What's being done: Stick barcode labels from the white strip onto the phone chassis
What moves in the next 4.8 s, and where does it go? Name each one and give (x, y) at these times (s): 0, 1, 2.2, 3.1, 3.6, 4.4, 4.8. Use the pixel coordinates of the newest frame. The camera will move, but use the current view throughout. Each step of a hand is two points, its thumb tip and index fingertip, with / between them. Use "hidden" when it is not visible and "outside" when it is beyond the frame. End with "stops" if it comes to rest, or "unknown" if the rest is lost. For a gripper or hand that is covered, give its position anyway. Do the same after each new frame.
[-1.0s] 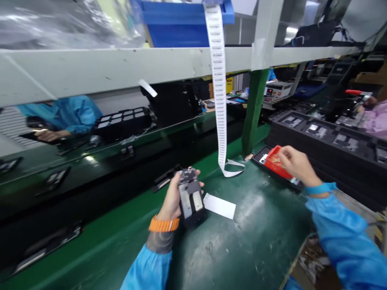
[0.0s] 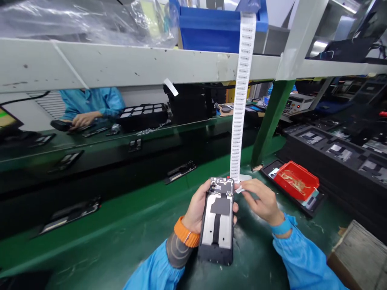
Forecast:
black phone chassis: (218, 221) (184, 211) (183, 230) (191, 232) (190, 231) (192, 229) (192, 228)
long white barcode label strip: (241, 98) (228, 122) stops
short white label sheet: (218, 224) (218, 224) (219, 229) (215, 233) (215, 238) (215, 238) (210, 241)
small white barcode label: (239, 189) (190, 242) hidden hidden hidden hidden hidden
left hand: (211, 180)/(238, 188) (187, 186)/(190, 189) (187, 211)/(205, 203) (188, 193)/(213, 205) (186, 192)/(210, 204) (189, 192)/(211, 200) (189, 191)/(207, 199)
right hand: (246, 191)/(239, 189) (187, 239)/(195, 239) (218, 199)/(217, 200) (216, 203)/(213, 206) (215, 204)/(212, 207) (217, 204)/(214, 207) (218, 204)/(215, 207)

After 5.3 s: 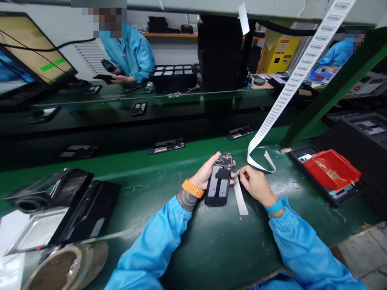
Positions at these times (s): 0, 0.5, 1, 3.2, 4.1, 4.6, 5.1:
long white barcode label strip: (296, 79) (296, 79) (296, 79) (296, 79) (314, 46) (304, 65) (315, 50)
short white label sheet: (239, 194) (243, 193) (236, 182) stops
left hand: (219, 153)/(234, 164) (224, 158)/(239, 168) (208, 146)/(229, 149) (205, 150)/(216, 153) (208, 114)/(209, 114) unknown
right hand: (242, 174)/(241, 176) (240, 172)/(240, 175) (240, 167)/(243, 171) (228, 184)/(234, 182) (268, 167)/(267, 168) (259, 174)/(258, 173) (267, 163)/(264, 164)

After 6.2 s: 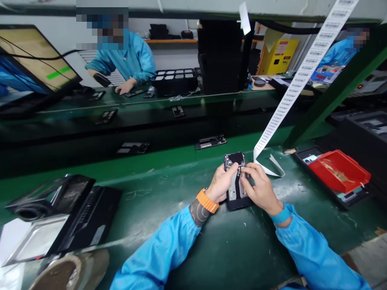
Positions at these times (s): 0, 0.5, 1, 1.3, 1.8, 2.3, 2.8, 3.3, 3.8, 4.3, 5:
black phone chassis: (237, 181) (238, 186) (236, 185) (239, 187) (241, 185) (244, 156) (241, 179) (245, 176) (215, 174) (219, 172) (217, 189)
long white barcode label strip: (299, 81) (299, 81) (299, 81) (299, 81) (299, 81) (299, 81) (319, 55) (294, 87) stops
short white label sheet: (239, 184) (239, 184) (239, 184) (239, 184) (239, 184) (239, 184) (239, 184) (239, 184) (239, 184) (239, 184) (237, 194)
tan rubber band: hidden (244, 188) (234, 188) (236, 192) (245, 192) hidden hidden hidden hidden hidden hidden
small white barcode label: hidden hidden hidden hidden hidden hidden (274, 161) (285, 160) (215, 200) (216, 203) hidden
left hand: (240, 163)/(239, 164) (245, 167)/(246, 165) (222, 156)/(244, 171) (230, 158)/(246, 173) (240, 155)/(253, 169) (254, 131)/(267, 149) (241, 145)/(272, 162) (240, 150)/(258, 162) (221, 156)/(226, 160) (223, 154)/(227, 161) (217, 175)/(233, 173)
right hand: (244, 177)/(241, 171) (247, 178)/(246, 180) (242, 181)/(239, 183) (239, 182)/(234, 180) (252, 182)/(252, 188) (346, 161)/(351, 169) (278, 163)/(275, 160) (287, 164)/(290, 165) (213, 199)/(222, 202) (213, 202)/(222, 204) (241, 174)/(240, 175)

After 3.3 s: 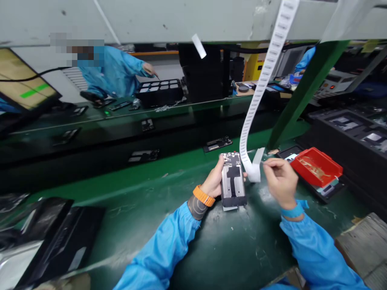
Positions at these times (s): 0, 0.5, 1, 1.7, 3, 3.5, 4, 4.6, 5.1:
black phone chassis: (233, 180) (197, 184) (201, 181) (201, 197) (203, 204) (205, 203) (210, 206) (211, 214) (210, 214)
short white label sheet: (230, 208) (230, 208) (230, 208) (221, 199) (228, 206) stops
small white barcode label: (262, 163) (197, 208) (198, 211) hidden hidden hidden hidden hidden hidden
left hand: (221, 156)/(240, 167) (203, 163)/(208, 167) (206, 162)/(209, 168) (198, 183)/(216, 179) (194, 168)/(222, 183) (185, 167)/(217, 165) (211, 171)/(223, 184) (212, 171)/(220, 181) (210, 173)/(216, 181)
right hand: (264, 166)/(266, 167) (194, 208)/(205, 209) (195, 210)/(205, 212) (225, 179)/(224, 180) (227, 183)/(225, 185) (227, 177)/(224, 176) (215, 195)/(222, 201) (210, 201)/(220, 206) (209, 199)/(220, 203)

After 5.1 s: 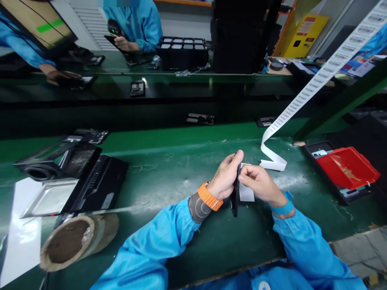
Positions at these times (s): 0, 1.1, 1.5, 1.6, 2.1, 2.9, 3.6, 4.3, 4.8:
black phone chassis: (236, 189) (239, 167) hidden hidden hidden hidden hidden hidden hidden
black phone chassis: (266, 122) (266, 122) (266, 122) (266, 122) (325, 108) (257, 161) (243, 171) (242, 169) (246, 176)
long white barcode label strip: (317, 82) (317, 82) (346, 26) (344, 20) (340, 25) (337, 62) stops
tan rubber band: hidden hidden hidden hidden hidden hidden (248, 175) (241, 175) (242, 182)
left hand: (244, 149)/(243, 160) (241, 162)/(241, 157) (228, 92)/(226, 91) (231, 85)/(226, 84) (304, 108)/(298, 108) (257, 170)/(253, 150) (255, 154)/(251, 151) (227, 139)/(248, 158) (239, 144)/(256, 161)
right hand: (236, 175)/(245, 182) (242, 179)/(241, 183) (280, 159)/(278, 158) (276, 161)/(274, 159) (273, 162)/(271, 160) (258, 151)/(252, 154) (253, 166)/(250, 166) (255, 172)/(255, 177) (248, 171)/(241, 170)

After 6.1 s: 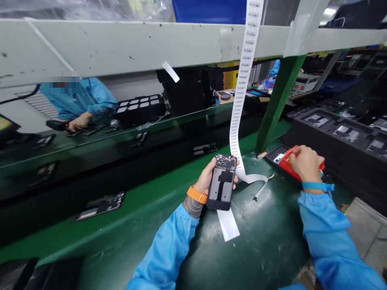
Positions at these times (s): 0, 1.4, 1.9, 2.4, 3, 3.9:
black phone chassis: (222, 182) (191, 213) (193, 211) (192, 220) (201, 230) (204, 236)
short white label sheet: (228, 223) (228, 223) (228, 223) (219, 221) (231, 225) (234, 229)
left hand: (216, 158)/(239, 166) (192, 190)/(196, 194) (195, 187)/(198, 195) (181, 201)/(204, 193) (196, 208)/(217, 202) (184, 200)/(217, 191)
right hand: (295, 156)/(295, 158) (195, 245)/(206, 241) (193, 247)/(203, 245) (223, 197)/(221, 200) (225, 198)/(219, 201) (227, 196)/(224, 191)

